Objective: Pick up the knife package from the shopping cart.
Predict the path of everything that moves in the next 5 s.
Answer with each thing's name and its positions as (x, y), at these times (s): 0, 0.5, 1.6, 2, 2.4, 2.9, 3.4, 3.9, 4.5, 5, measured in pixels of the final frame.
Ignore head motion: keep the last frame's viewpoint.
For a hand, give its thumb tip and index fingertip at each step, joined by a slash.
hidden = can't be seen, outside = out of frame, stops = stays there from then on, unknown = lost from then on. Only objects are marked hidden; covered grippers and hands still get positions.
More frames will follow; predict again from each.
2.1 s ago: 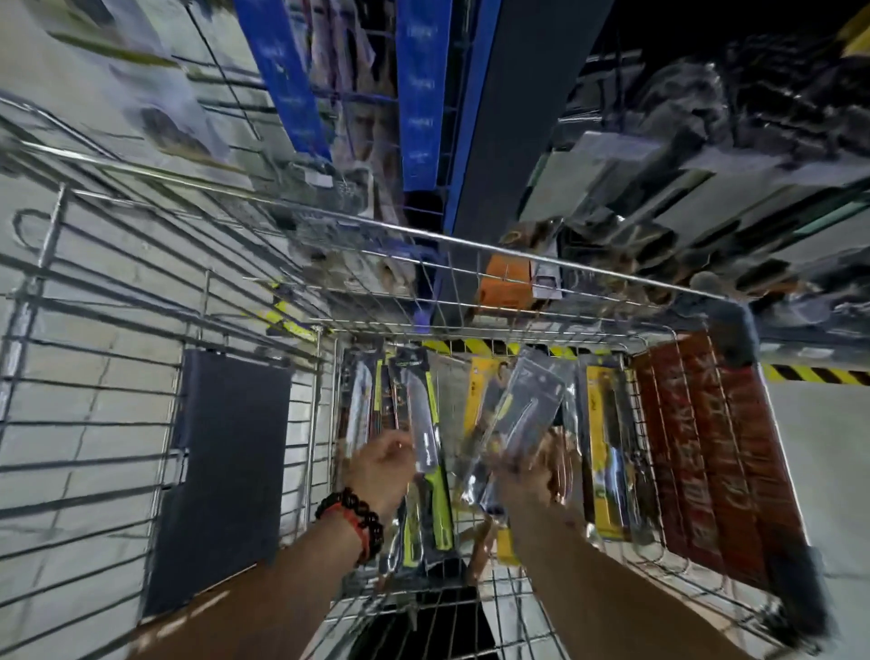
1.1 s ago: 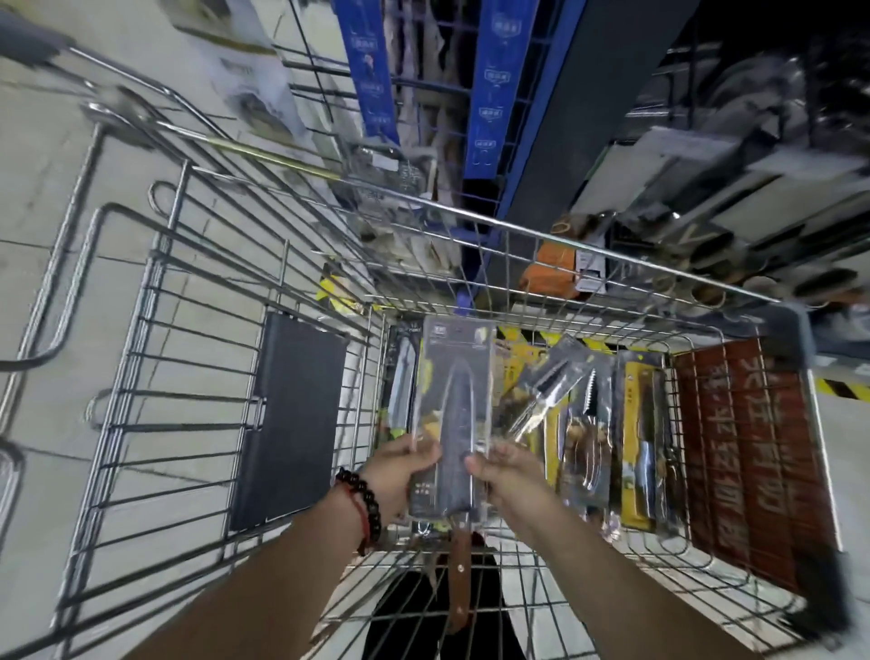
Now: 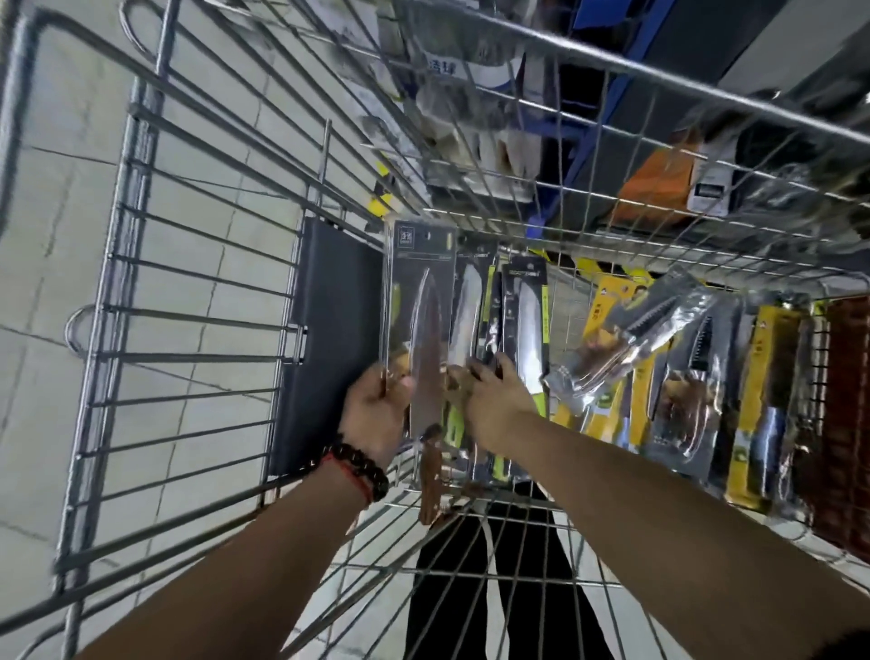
large wood-handled knife package: (421, 354) (425, 356) (426, 356) (429, 366) (456, 367) hidden hidden hidden hidden hidden
large wood-handled knife package: hidden hidden (495, 350) (500, 357) (513, 363) (444, 369) (444, 363) (487, 353) (491, 352) (520, 355)
green-handled knife package: (525, 354) (590, 397) (616, 381) stops
green-handled knife package: hidden (504, 359) (504, 359) (504, 359) (504, 359) (504, 359) (555, 368) (617, 385) (624, 395) (604, 399)
green-handled knife package: (466, 340) (457, 364) (457, 364) (457, 364) (476, 363) (495, 361) (511, 359) (569, 348) (576, 363) (570, 376)
left hand: (409, 378)/(414, 371) (412, 382)/(421, 379) (413, 380)/(422, 385) (414, 382)/(421, 384) (449, 369)/(454, 369) (442, 379)/(437, 369) (441, 389)/(437, 380) (485, 365)/(464, 358) (476, 409)/(487, 350) (599, 420)/(581, 385)
right hand: (478, 429)/(448, 389) (559, 402)/(561, 389) (453, 420)/(508, 374) (495, 407)/(510, 388) (537, 406)/(528, 397) (491, 369)/(495, 341) (504, 398)/(487, 368) (554, 409)/(544, 375) (560, 422)/(550, 380) (611, 433)/(625, 375)

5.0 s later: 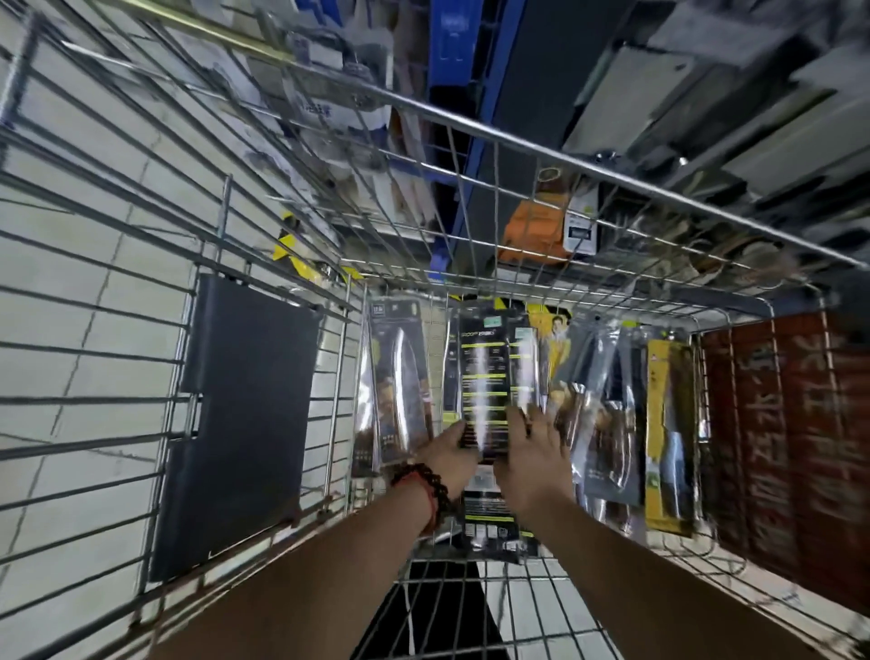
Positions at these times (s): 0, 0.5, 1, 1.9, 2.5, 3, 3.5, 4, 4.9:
green-handled knife package: (487, 422) (505, 419) (491, 425) (443, 402) (360, 411) (341, 396) (323, 388) (283, 388) (231, 428)
green-handled knife package: (457, 402) (451, 416) (432, 419) (388, 417) (341, 410) hidden hidden hidden hidden
green-handled knife package: hidden hidden hidden hidden (411, 377) (404, 388) (403, 383) (381, 384) (295, 398)
left hand: (485, 444)/(471, 411) (449, 418)/(444, 423) (423, 417)/(404, 408) (383, 409)/(360, 395) (356, 389)/(376, 405) (350, 376)/(336, 389) (334, 371)/(313, 374) (298, 381)/(299, 387) (275, 400)/(281, 397)
right hand: (502, 457)/(511, 399) (463, 460)/(451, 455) (478, 452)/(514, 443) (441, 443)/(445, 442) (346, 455)/(362, 405) (403, 409)/(413, 403) (393, 419)/(421, 400) (368, 417)/(389, 409) (282, 445)/(307, 399)

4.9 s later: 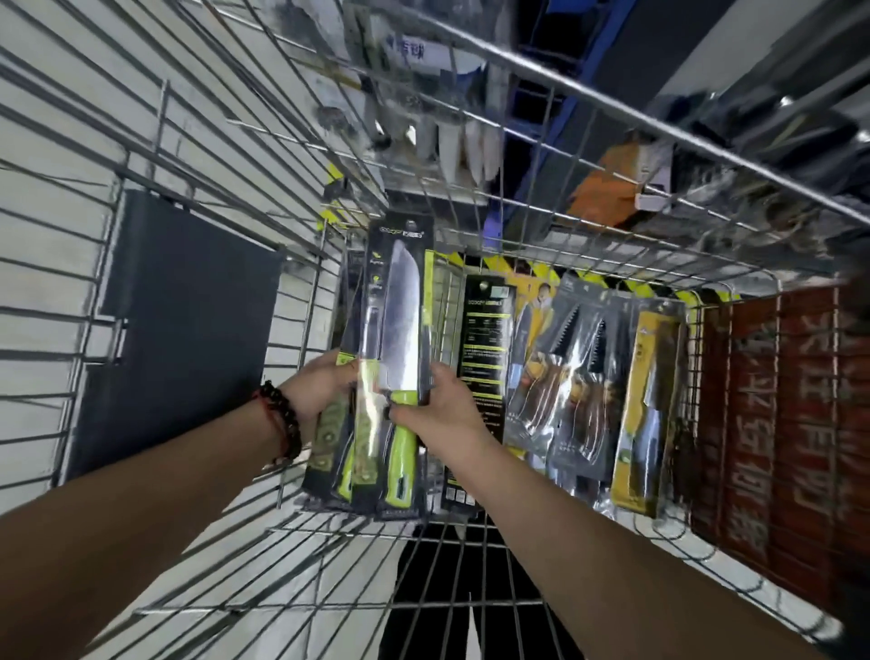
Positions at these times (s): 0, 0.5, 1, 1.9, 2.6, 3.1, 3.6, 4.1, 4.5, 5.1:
green-handled knife package: (483, 381) (483, 381) (483, 381) (411, 374) (405, 337) (417, 333) (414, 332) (400, 329) (416, 332) (416, 332)
green-handled knife package: (394, 365) (395, 388) (360, 382) (316, 349) (350, 343) (387, 361) hidden hidden hidden hidden
left hand: (378, 366)/(374, 364) (406, 370)/(385, 361) (378, 366)/(363, 364) (324, 327)/(300, 327) (357, 332)/(319, 317) (407, 339)/(371, 324) (381, 321)/(376, 324) (389, 344)/(371, 320) (463, 358)/(460, 350) (466, 383)/(462, 353)
right hand: (390, 411)/(406, 365) (400, 411)/(408, 394) (510, 372)/(525, 357) (415, 385)/(463, 364) (415, 351)/(430, 361) (411, 346)/(443, 303) (401, 327)/(428, 339) (398, 355)/(418, 363) (488, 359)/(485, 363) (524, 405)/(526, 379)

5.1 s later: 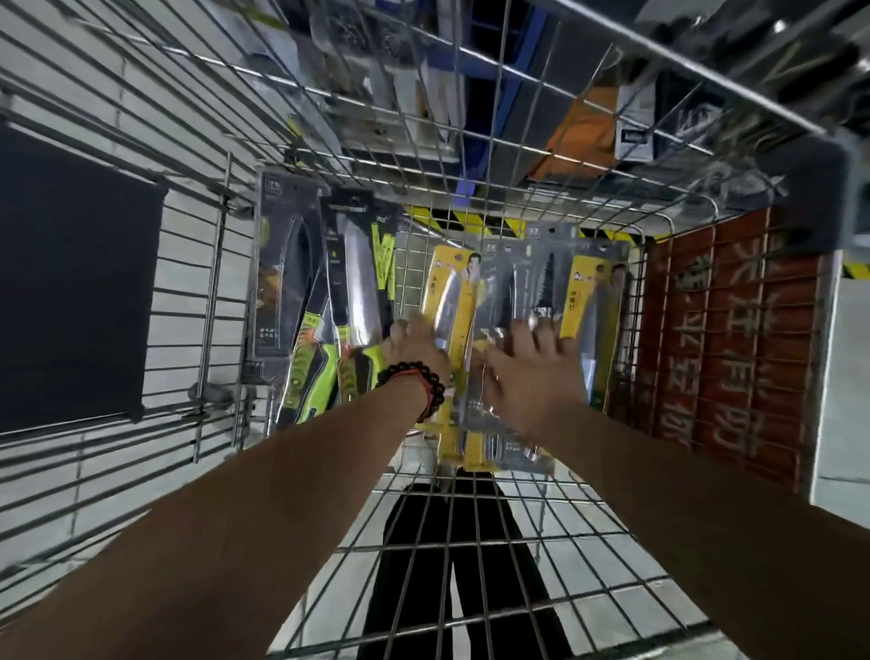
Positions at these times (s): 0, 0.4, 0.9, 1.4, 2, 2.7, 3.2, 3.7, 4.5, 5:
yellow paring knife package: (446, 327) (446, 307) (485, 338) (518, 378) hidden hidden hidden hidden hidden hidden
yellow paring knife package: (590, 327) (590, 327) (614, 376) (647, 361) (527, 365) (438, 370) (459, 388) (484, 379) (443, 373) (440, 378)
yellow paring knife package: hidden hidden hidden hidden hidden hidden (564, 383) (528, 396) (479, 375) (473, 385)
left hand: (431, 358)/(426, 327) (440, 352)/(424, 310) (488, 336)/(471, 331) (526, 353)/(491, 329) (558, 329)/(516, 333) (459, 331)/(421, 332) (479, 353)/(436, 344) (504, 346)/(496, 348) (478, 327)/(481, 332) (472, 337)/(477, 341)
right hand: (488, 380)/(492, 352) (502, 382)/(503, 355) (599, 383)/(648, 345) (641, 389)/(665, 376) (517, 368)/(524, 366) (521, 409)/(526, 384) (616, 430)/(586, 398) (554, 400)/(542, 395) (578, 380)/(581, 350) (556, 404)/(565, 365)

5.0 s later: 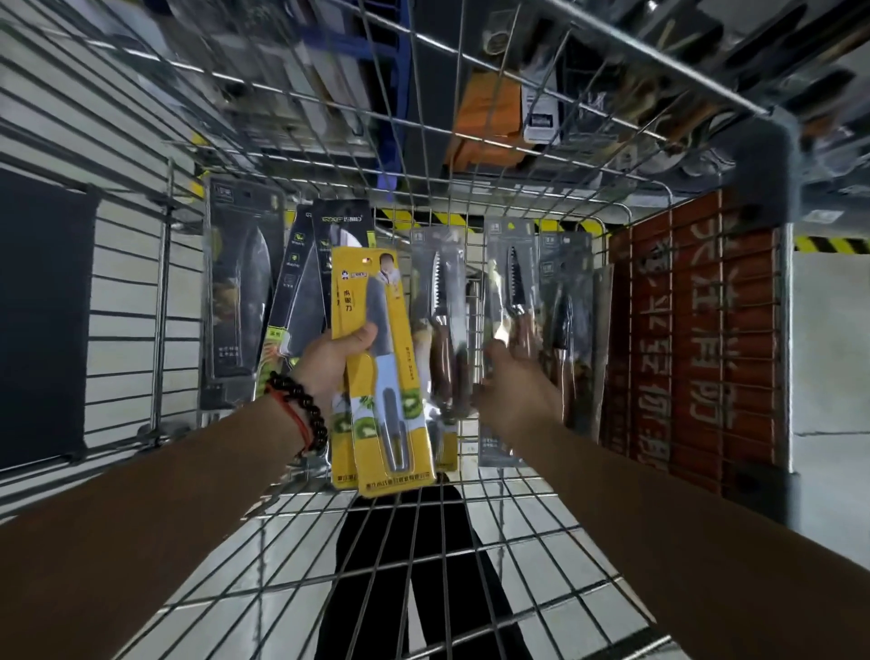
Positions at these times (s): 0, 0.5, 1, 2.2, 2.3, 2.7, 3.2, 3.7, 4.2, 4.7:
yellow paring knife package: hidden (441, 444) (441, 444) (426, 355) (425, 346) (430, 356) (422, 309) (405, 301) (386, 298) (386, 298)
small gray serrated knife package: (440, 327) (433, 324) (547, 338) (515, 276) (515, 276) (515, 276) (515, 276) (506, 264) (527, 304) (518, 323)
left hand: (377, 323)/(386, 328) (372, 326)/(383, 327) (357, 324)/(344, 324) (404, 328)/(380, 330) (401, 307)/(396, 328) (443, 325)/(437, 321) (417, 303)/(388, 286) (421, 306)/(422, 263) (523, 317)/(512, 311) (508, 319)/(476, 304)
right hand: (474, 386)/(482, 345) (435, 393)/(459, 358) (546, 377)/(586, 366) (411, 376)/(423, 333) (411, 365)/(421, 308) (429, 345)/(435, 317) (411, 323)/(433, 301) (482, 284)/(503, 242) (511, 332)/(535, 327) (552, 360)/(535, 353)

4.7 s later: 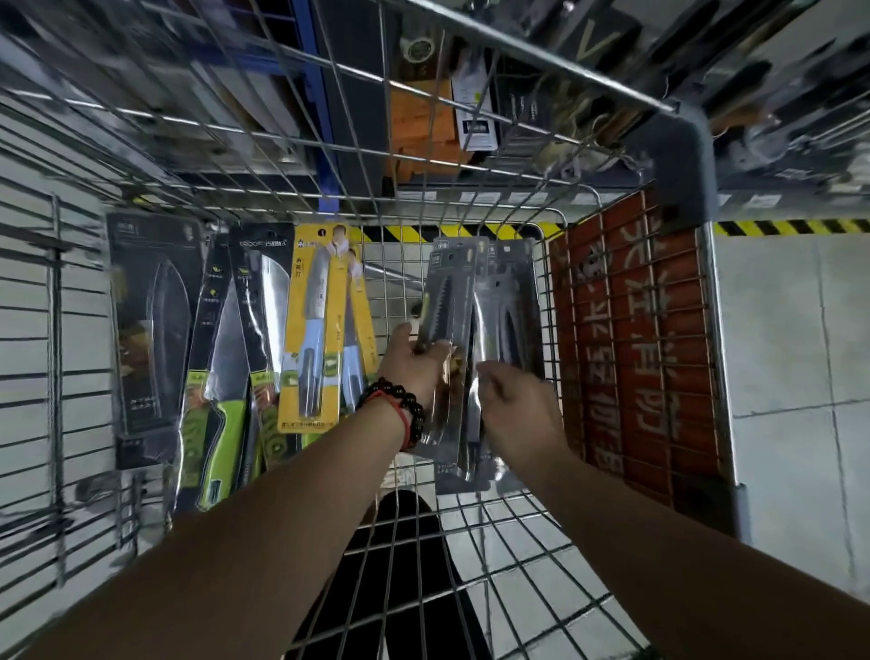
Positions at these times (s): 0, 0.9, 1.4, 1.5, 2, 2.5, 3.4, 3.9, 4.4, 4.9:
small gray serrated knife package: (446, 347) (454, 361) (489, 360) (475, 367) (460, 373) (413, 345) (412, 361) (412, 355) (409, 363) (408, 369)
small gray knife package: hidden hidden (515, 372) (517, 371) (490, 395) (448, 377) (446, 385) (444, 387) (444, 393) (444, 386)
small gray knife package: hidden hidden hidden hidden hidden (493, 370) (483, 360) (460, 365) (466, 402) (478, 406)
left hand: (448, 337)/(417, 323) (473, 334)/(459, 349) (506, 350)/(487, 350) (502, 349)/(483, 348) (477, 360)/(475, 360) (423, 318)/(426, 333) (428, 322)/(410, 343) (427, 332)/(429, 356) (411, 335)/(419, 356) (408, 333)/(417, 358)
right hand: (494, 379)/(476, 373) (502, 350)/(517, 340) (515, 354)/(516, 347) (510, 355)/(514, 336) (498, 362)/(478, 366) (480, 378)/(522, 351) (491, 344)/(485, 360) (452, 384)/(454, 350) (443, 397)/(428, 378) (439, 381)/(453, 367)

